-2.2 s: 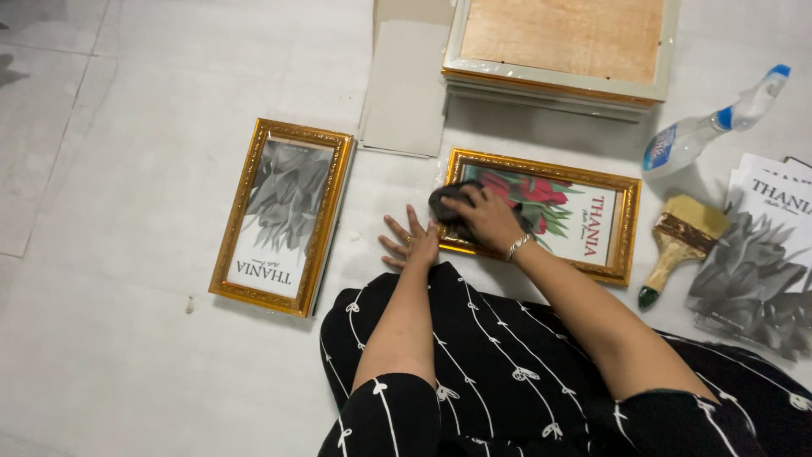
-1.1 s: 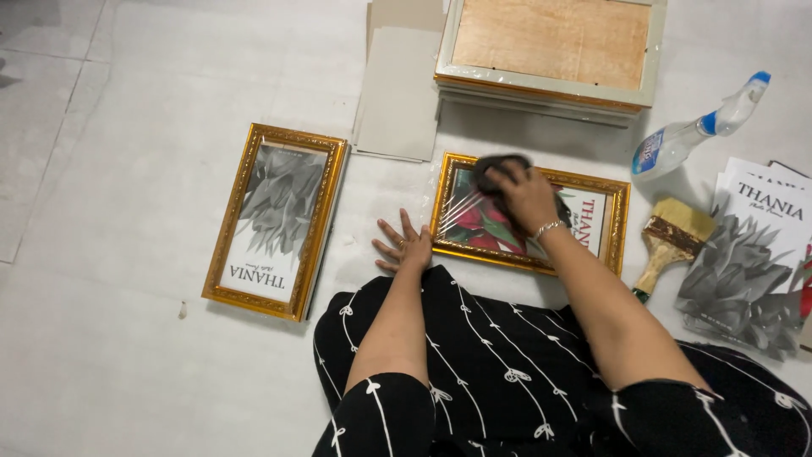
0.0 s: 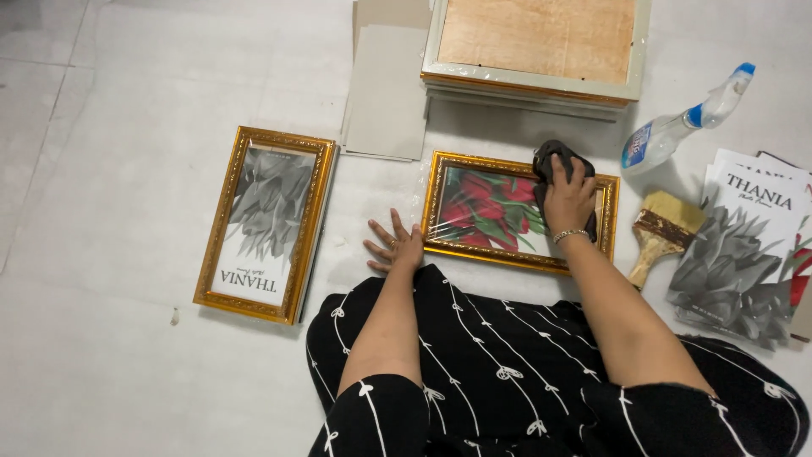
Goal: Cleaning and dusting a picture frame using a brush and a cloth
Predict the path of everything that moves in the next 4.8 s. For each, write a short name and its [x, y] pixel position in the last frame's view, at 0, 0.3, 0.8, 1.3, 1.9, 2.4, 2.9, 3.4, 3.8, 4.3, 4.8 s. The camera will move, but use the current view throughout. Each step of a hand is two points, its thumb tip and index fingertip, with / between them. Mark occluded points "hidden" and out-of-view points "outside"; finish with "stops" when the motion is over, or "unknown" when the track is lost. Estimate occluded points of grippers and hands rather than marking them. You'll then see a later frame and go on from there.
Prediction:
dark grey cleaning cloth: [560, 175] [541, 236] [583, 182] [578, 250] [597, 185] [584, 248] [577, 183] [533, 222] [556, 170] [502, 221] [477, 201]
right hand: [551, 188]/[553, 159] [548, 255]/[533, 230] [584, 192]/[580, 162] [582, 272]/[570, 245] [592, 186]/[602, 163] [590, 264]/[586, 236] [578, 195]/[572, 165] [539, 239]/[526, 219] [553, 190]/[546, 161] [512, 233]/[494, 219] [483, 220]/[464, 197]

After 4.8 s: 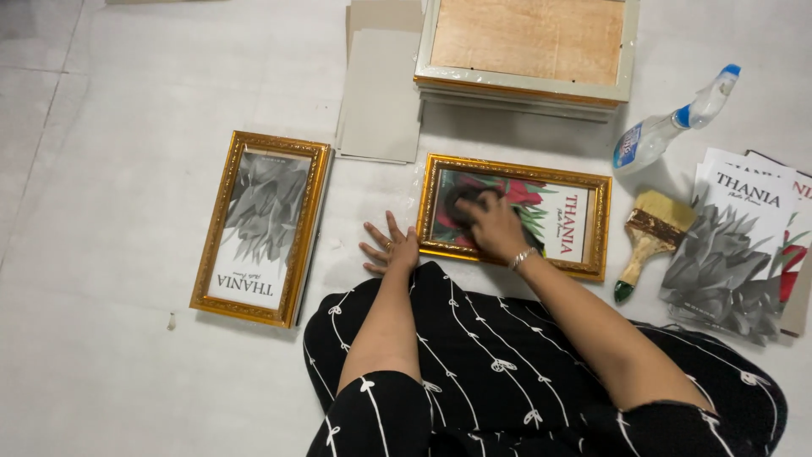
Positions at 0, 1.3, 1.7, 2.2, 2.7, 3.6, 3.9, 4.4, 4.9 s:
dark grey cleaning cloth: [472, 204] [437, 215] [447, 159] [453, 222] [481, 176] [524, 176] [521, 242] [549, 175] [556, 249]
right hand: [478, 223]/[459, 201] [444, 224]/[429, 214] [440, 172]/[442, 154] [454, 232]/[446, 218] [470, 191]/[471, 171] [512, 188]/[516, 164] [522, 266]/[510, 241] [540, 183]/[543, 158] [553, 266]/[552, 241]

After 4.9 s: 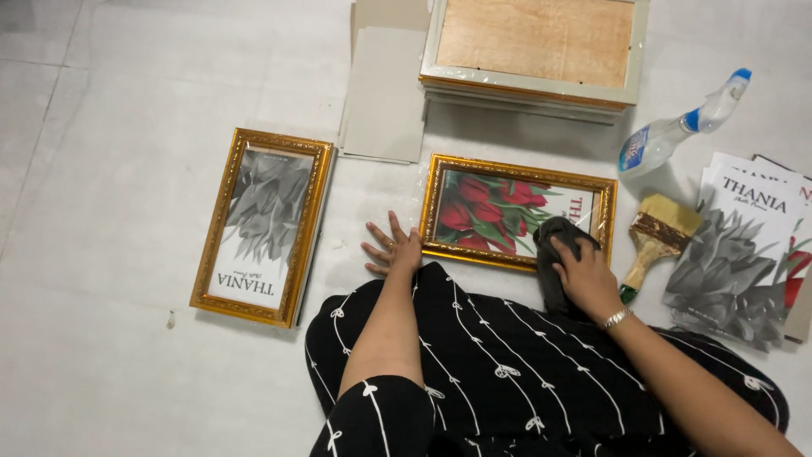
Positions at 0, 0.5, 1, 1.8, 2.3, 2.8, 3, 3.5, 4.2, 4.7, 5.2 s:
dark grey cleaning cloth: [560, 249] [582, 188] [585, 239] [577, 186] [447, 180] [606, 206] [560, 203] [447, 205] [533, 228] [452, 247] [595, 246]
left hand: [411, 229]/[389, 215] [412, 229]/[389, 215] [412, 229]/[389, 216] [412, 228]/[390, 215] [414, 227]/[391, 214] [414, 227]/[393, 212] [415, 226]/[393, 212] [413, 226]/[392, 210] [413, 231]/[393, 209] [442, 302]/[435, 274] [422, 261]/[419, 244]
right hand: [556, 266]/[555, 241] [574, 194]/[585, 166] [584, 244]/[590, 219] [568, 188]/[573, 167] [428, 196]/[424, 173] [592, 215]/[603, 195] [537, 210]/[554, 190] [446, 225]/[432, 205] [534, 249]/[520, 225] [468, 265]/[440, 250] [606, 268]/[585, 247]

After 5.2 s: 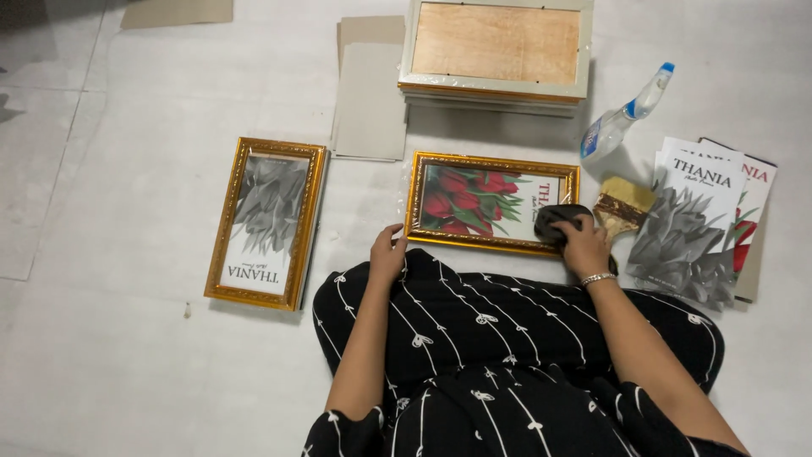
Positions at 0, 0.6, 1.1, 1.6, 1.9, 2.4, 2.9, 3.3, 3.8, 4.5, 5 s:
dark grey cleaning cloth: [562, 225] [427, 223] [560, 229] [434, 214] [483, 209] [499, 196] [465, 186] [567, 180] [433, 169] [570, 186] [437, 185]
right hand: [573, 244]/[554, 226] [430, 238]/[412, 230] [579, 244]/[559, 233] [432, 233]/[423, 215] [484, 227]/[471, 211] [486, 211]/[486, 192] [469, 204]/[449, 184] [559, 200]/[558, 174] [429, 187]/[416, 166] [562, 193]/[577, 177] [428, 204]/[421, 179]

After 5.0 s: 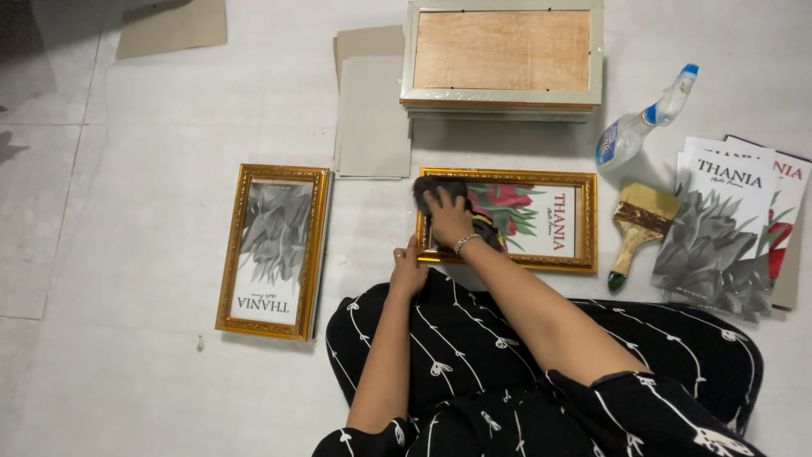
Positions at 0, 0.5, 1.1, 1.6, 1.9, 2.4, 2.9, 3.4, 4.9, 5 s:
dark grey cleaning cloth: [444, 199] [573, 206] [448, 206] [533, 221] [560, 226] [430, 221] [568, 243] [463, 247] [537, 236] [529, 250]
right hand: [436, 220]/[427, 194] [570, 226]/[562, 201] [435, 228]/[433, 202] [541, 246]/[520, 222] [552, 250]/[542, 222] [430, 243]/[416, 228] [583, 260]/[565, 255] [465, 267]/[447, 248] [540, 256]/[516, 234] [537, 277]/[511, 253]

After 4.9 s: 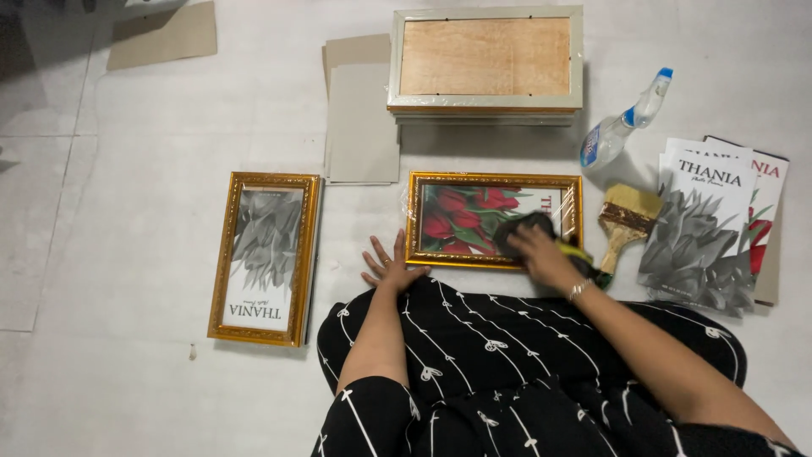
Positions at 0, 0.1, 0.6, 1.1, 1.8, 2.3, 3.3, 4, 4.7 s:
dark grey cleaning cloth: [529, 237] [521, 251] [532, 187] [486, 212] [442, 243] [448, 208] [441, 204] [472, 182] [528, 178]
right hand: [533, 256]/[508, 236] [530, 277]/[504, 254] [517, 201]/[513, 172] [499, 231]/[467, 213] [451, 259]/[424, 252] [440, 227]/[422, 204] [432, 218]/[413, 202] [461, 199]/[449, 177] [518, 185]/[510, 164]

